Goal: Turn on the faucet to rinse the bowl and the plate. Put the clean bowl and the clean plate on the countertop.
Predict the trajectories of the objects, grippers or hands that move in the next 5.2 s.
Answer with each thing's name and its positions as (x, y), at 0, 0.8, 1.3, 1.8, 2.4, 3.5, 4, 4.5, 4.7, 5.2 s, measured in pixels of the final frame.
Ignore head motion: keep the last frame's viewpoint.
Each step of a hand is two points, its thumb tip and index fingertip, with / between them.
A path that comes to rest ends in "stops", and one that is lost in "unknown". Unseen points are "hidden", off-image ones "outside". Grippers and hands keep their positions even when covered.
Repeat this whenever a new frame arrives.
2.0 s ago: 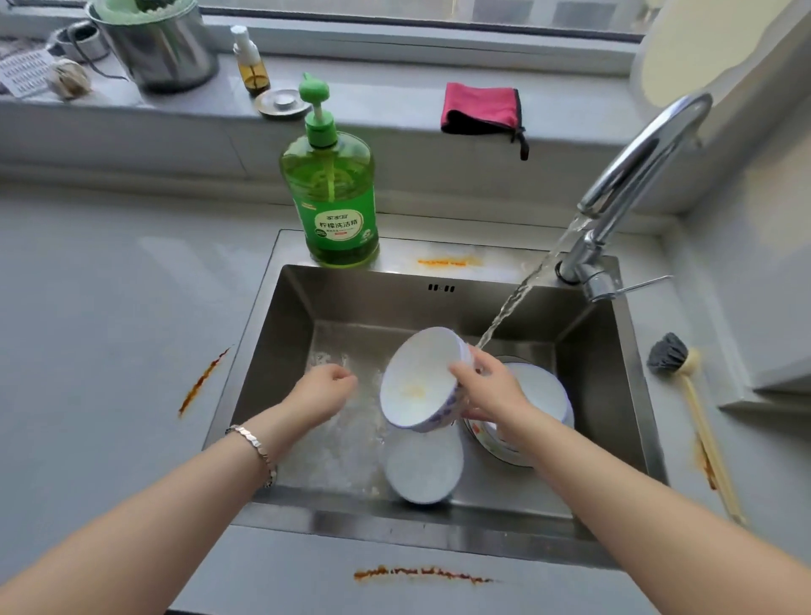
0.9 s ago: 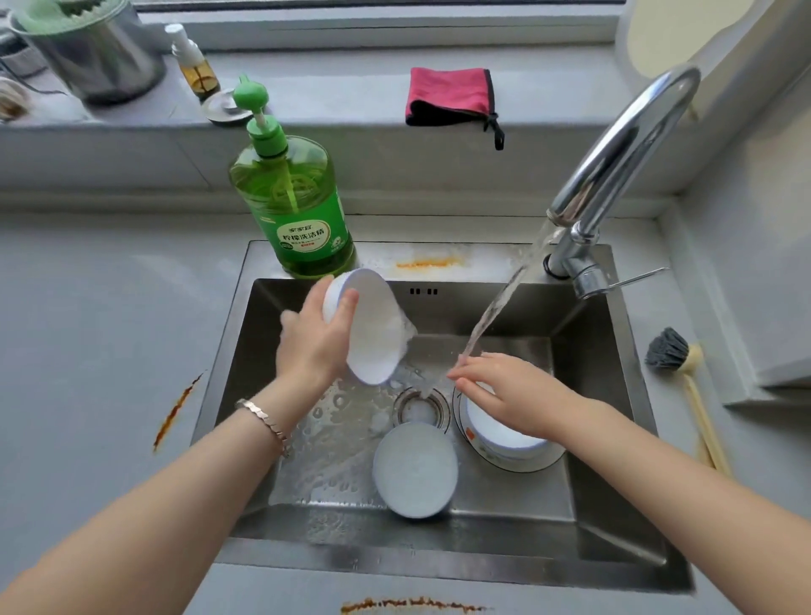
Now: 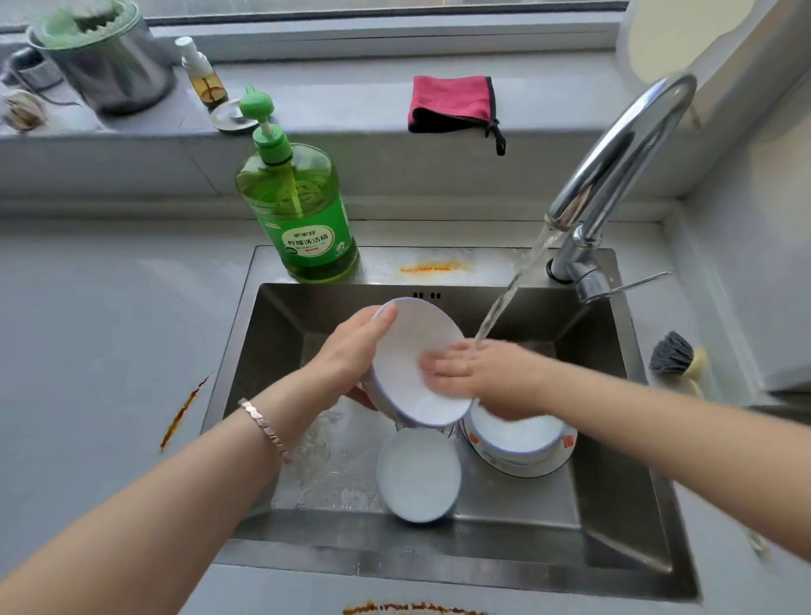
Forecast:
white bowl with blue flowers: (417, 363) (463, 342) (512, 350) (483, 309) (490, 355) (376, 357) (328, 431) (414, 459) (417, 464) (402, 449)
left hand: (392, 303)/(401, 313) (435, 317)/(429, 295) (493, 312)/(480, 281) (427, 301)/(440, 312) (449, 313)/(453, 334) (387, 314)/(361, 288) (330, 390)/(324, 374) (379, 454)/(388, 448) (382, 460)/(390, 455) (363, 443)/(382, 427)
right hand: (479, 393)/(418, 375) (477, 335)/(462, 331) (509, 322)/(488, 329) (518, 295)/(498, 291) (475, 396)/(488, 412) (546, 368)/(551, 324) (420, 457)/(429, 433) (454, 472)/(449, 441) (458, 476)/(449, 446) (449, 459)/(441, 426)

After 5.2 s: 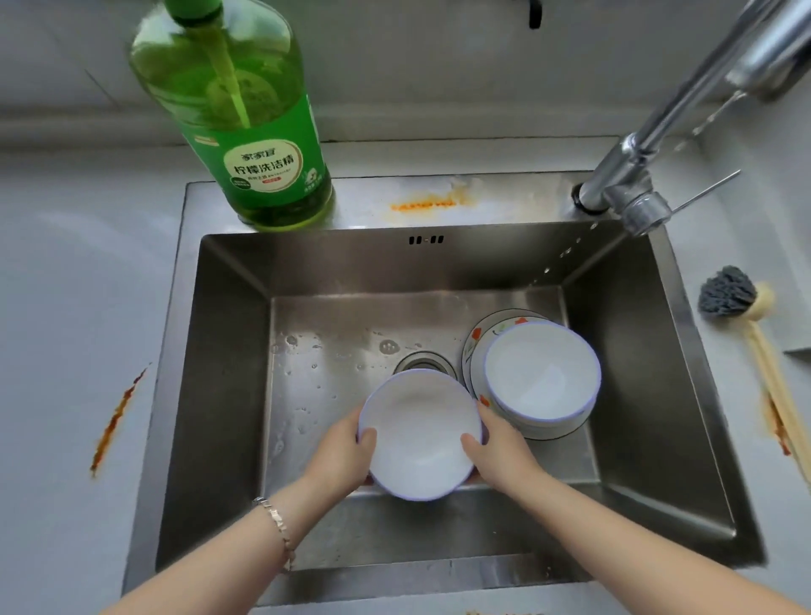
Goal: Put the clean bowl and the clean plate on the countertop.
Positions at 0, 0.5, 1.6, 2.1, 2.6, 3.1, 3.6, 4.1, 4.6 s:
white bowl with blue flowers: (419, 434) (333, 250) (214, 365) outside outside outside stops
white bowl with blue flowers: hidden (288, 101) hidden hidden outside outside stops
stack of white blue-rimmed bowls: (541, 373) (541, 373) (541, 373) (541, 373) (541, 373) (541, 373) (541, 369) (543, 379) (497, 308)
left hand: (366, 429)/(385, 405) (181, 272)/(66, 123) (53, 414)/(51, 322) outside outside (311, 398)/(330, 392) (511, 372)/(520, 342) (496, 391)/(509, 343) (415, 321)/(421, 213)
right hand: (471, 435)/(455, 396) (442, 241)/(510, 101) (277, 362)/(215, 264) outside outside (417, 401)/(416, 394) (570, 389)/(578, 359) (578, 402)/(574, 355) (551, 352)/(579, 247)

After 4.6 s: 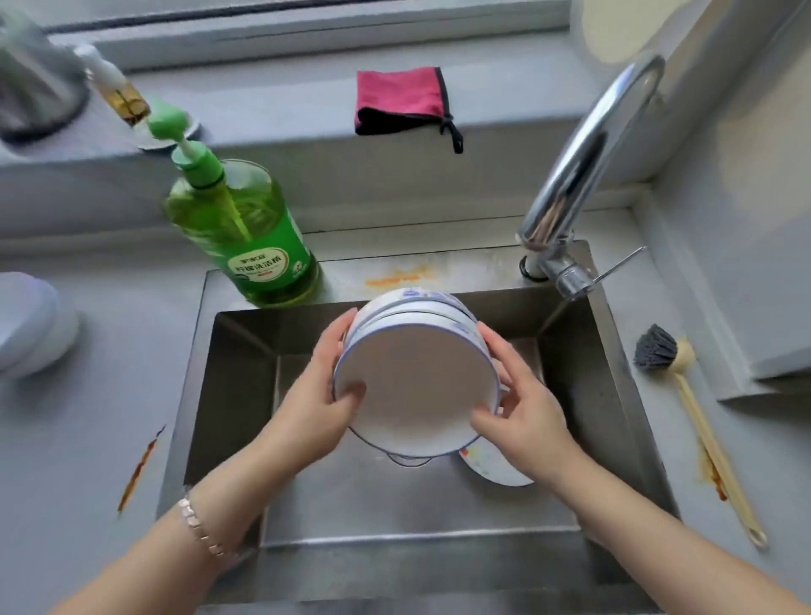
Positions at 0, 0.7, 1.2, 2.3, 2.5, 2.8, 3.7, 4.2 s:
stack of white blue-rimmed bowls: (416, 377) (168, 377) (161, 369) outside outside outside hidden hidden
stack of plates with red flowers: (497, 464) (497, 464) (497, 464) (497, 464) (497, 464) (497, 464) (504, 424) (492, 410)
left hand: (361, 386)/(358, 306) (94, 421)/outside (95, 412)/outside outside outside outside (454, 407)/(442, 388) (436, 400)/(433, 383)
right hand: (467, 410)/(474, 328) (281, 417)/(204, 324) (277, 422)/(151, 338) outside outside (41, 492)/(76, 463) (542, 445)/(542, 448) (543, 431)/(536, 424)

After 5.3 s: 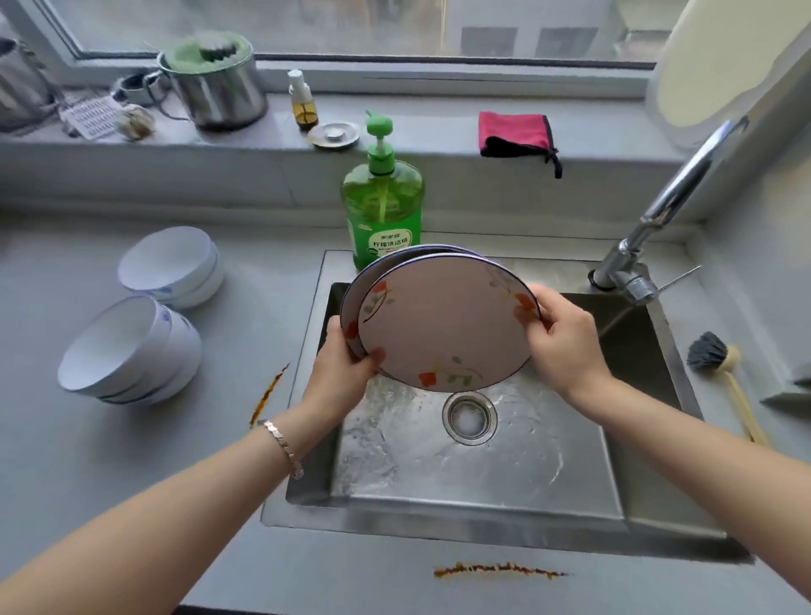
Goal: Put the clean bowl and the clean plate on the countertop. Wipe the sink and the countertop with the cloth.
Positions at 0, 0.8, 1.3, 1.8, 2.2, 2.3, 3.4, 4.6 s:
stack of plates with red flowers: (444, 320) (131, 500) (105, 496) (107, 490) hidden hidden hidden hidden
dish brush with wooden handle: (732, 387) (732, 387) (732, 387) (732, 387) (732, 387) (756, 409) outside hidden
left hand: (382, 350)/(365, 317) (99, 526)/(102, 504) (57, 528)/(72, 496) (302, 418)/(313, 409) (537, 374)/(539, 373) (559, 370)/(560, 369) (761, 24)/(746, 47) outside
right hand: (522, 306)/(502, 291) (238, 447)/(229, 455) (201, 438)/(212, 443) (363, 424)/(364, 432) (684, 390)/(680, 383) (736, 384)/(735, 366) outside outside

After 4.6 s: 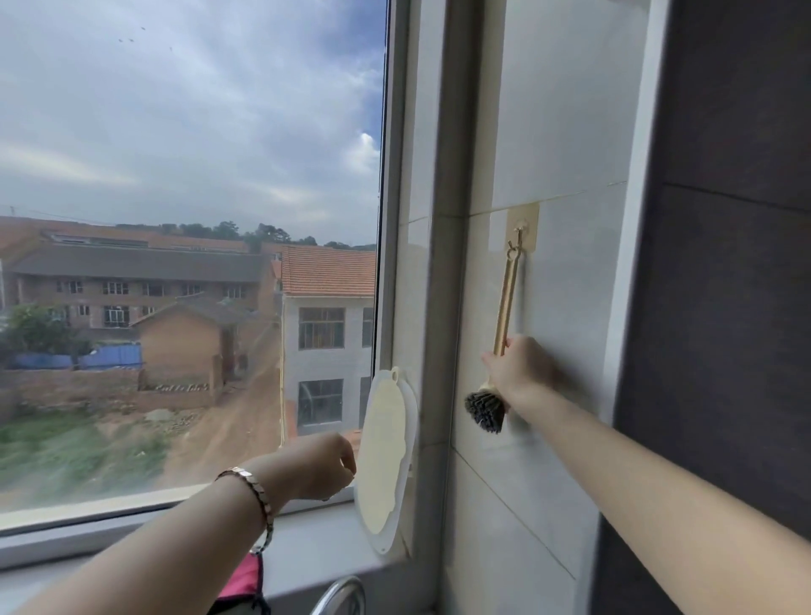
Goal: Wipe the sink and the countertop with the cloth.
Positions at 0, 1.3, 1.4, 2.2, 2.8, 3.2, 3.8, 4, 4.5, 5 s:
green dish soap pump bottle: hidden outside outside (129, 532) (127, 569) stops
red cloth with black trim: (241, 583) (241, 583) (241, 583) (241, 583) (241, 583) outside outside outside outside outside
left hand: (345, 468)/(355, 474) outside outside outside outside outside outside outside outside outside
right hand: (484, 354)/(495, 360) outside outside (91, 469)/(115, 462) outside/(215, 578) outside outside outside outside outside

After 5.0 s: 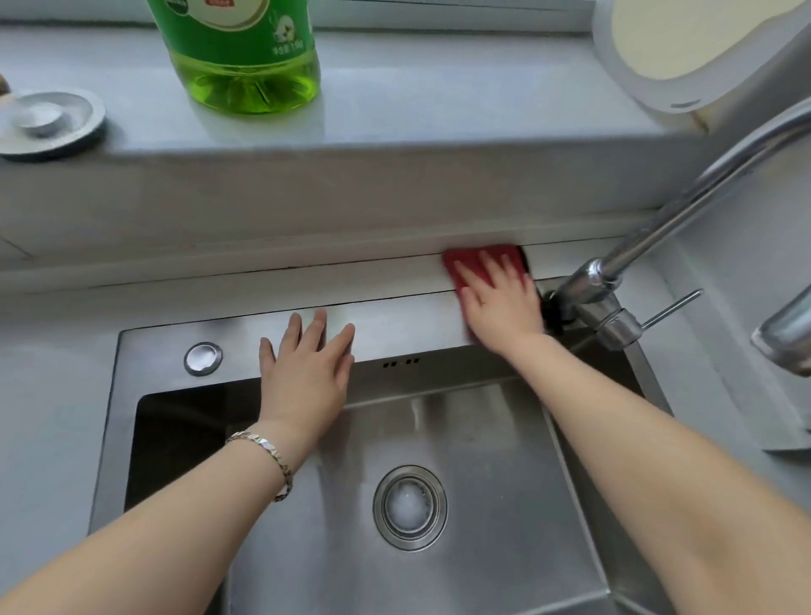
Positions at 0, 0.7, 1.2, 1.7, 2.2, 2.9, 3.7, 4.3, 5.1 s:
red cloth with black trim: (487, 274) (499, 291) (591, 386) (599, 261) (671, 354) (810, 522) (716, 472) outside outside
left hand: (346, 352)/(349, 322) (415, 350)/(424, 314) (465, 372)/(468, 317) (537, 361)/(522, 307) (582, 444)/(552, 415) (573, 566)/(548, 541) outside/(520, 610) outside outside
right hand: (464, 288)/(456, 259) (483, 303)/(484, 270) (604, 402)/(584, 359) (581, 279)/(562, 254) (645, 383)/(613, 352) (808, 564)/(737, 495) (740, 515)/(686, 455) outside outside

